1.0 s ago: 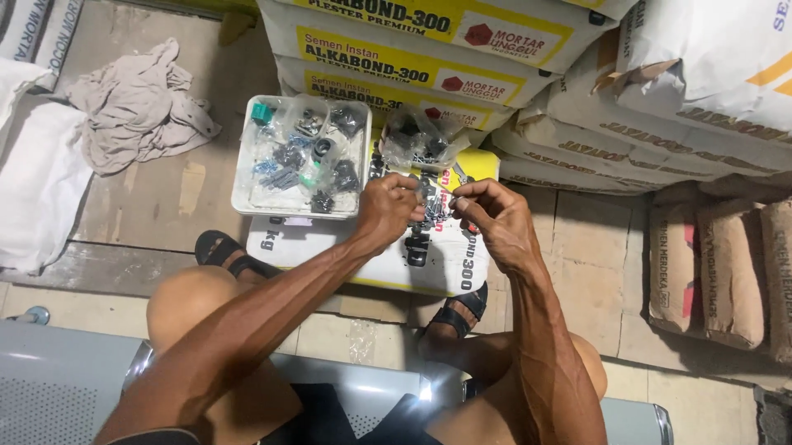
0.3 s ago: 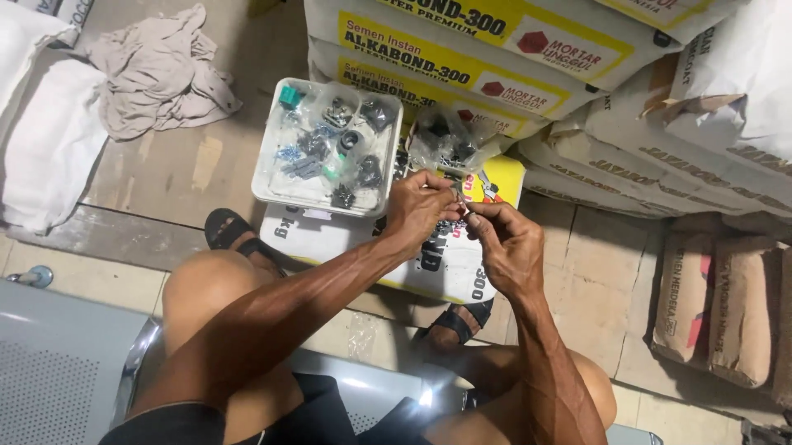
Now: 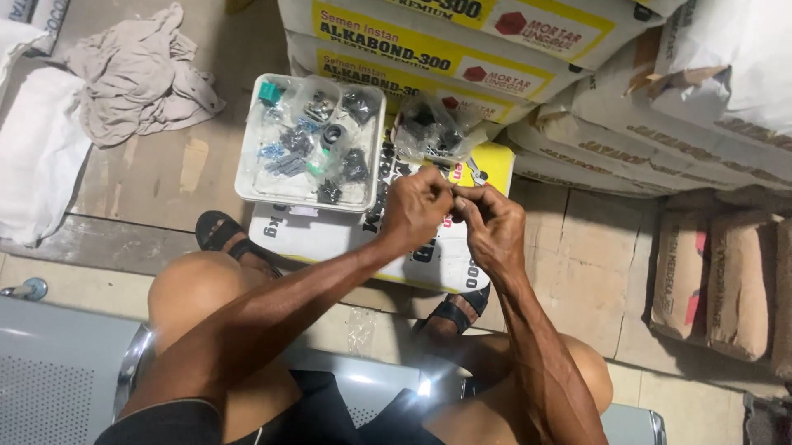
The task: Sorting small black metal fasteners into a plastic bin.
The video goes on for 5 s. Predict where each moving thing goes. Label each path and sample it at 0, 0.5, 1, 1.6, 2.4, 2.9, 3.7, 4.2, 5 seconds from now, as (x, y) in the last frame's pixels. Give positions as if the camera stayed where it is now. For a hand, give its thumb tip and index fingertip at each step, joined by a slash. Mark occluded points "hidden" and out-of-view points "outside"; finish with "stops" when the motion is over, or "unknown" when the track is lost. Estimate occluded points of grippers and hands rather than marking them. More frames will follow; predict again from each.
small metal clip: hidden hidden hidden hidden (417, 173) (428, 178) (431, 184) hidden hidden
left hand: (445, 192)/(451, 192) (432, 194)/(443, 195) (402, 247)/(400, 250) (406, 225)/(405, 227) (412, 174)/(411, 166) (422, 176)/(420, 170) (432, 186)/(439, 181) (421, 200)/(428, 193) (405, 234)/(408, 231)
right hand: (459, 197)/(454, 188) (446, 195)/(446, 189) (423, 203)/(425, 195) (427, 222)/(428, 220) (444, 200)/(436, 192) (446, 198)/(439, 189) (442, 191)/(437, 183) (438, 193)/(435, 186) (437, 223)/(430, 216)

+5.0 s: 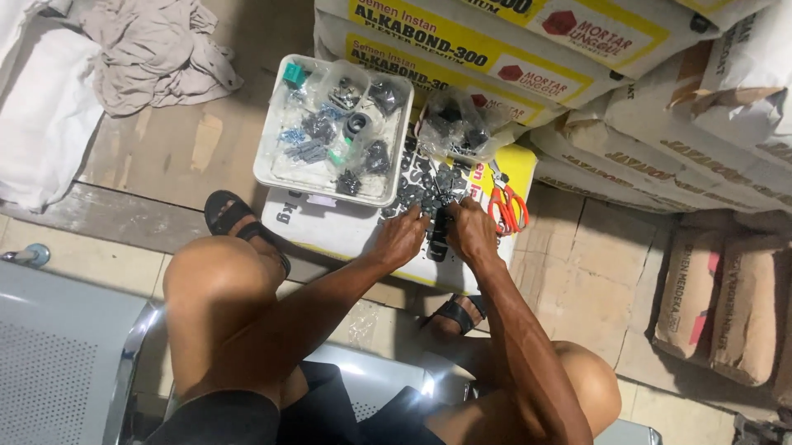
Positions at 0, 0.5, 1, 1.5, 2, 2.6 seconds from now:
small black fastener: hidden (459, 213) (480, 203) (486, 198) (482, 198) (474, 186)
small metal clip: hidden hidden (454, 188) (459, 176) (465, 174) (467, 182)
left hand: (420, 232)/(423, 230) (424, 229)/(423, 224) (448, 192)/(448, 186) (454, 181)/(454, 170) (461, 171)/(461, 167) (466, 183)/(469, 189)
right hand: (454, 225)/(447, 217) (463, 217)/(458, 209) (488, 210)/(486, 194) (493, 201)/(490, 189) (489, 200)/(488, 188) (471, 193)/(476, 187)

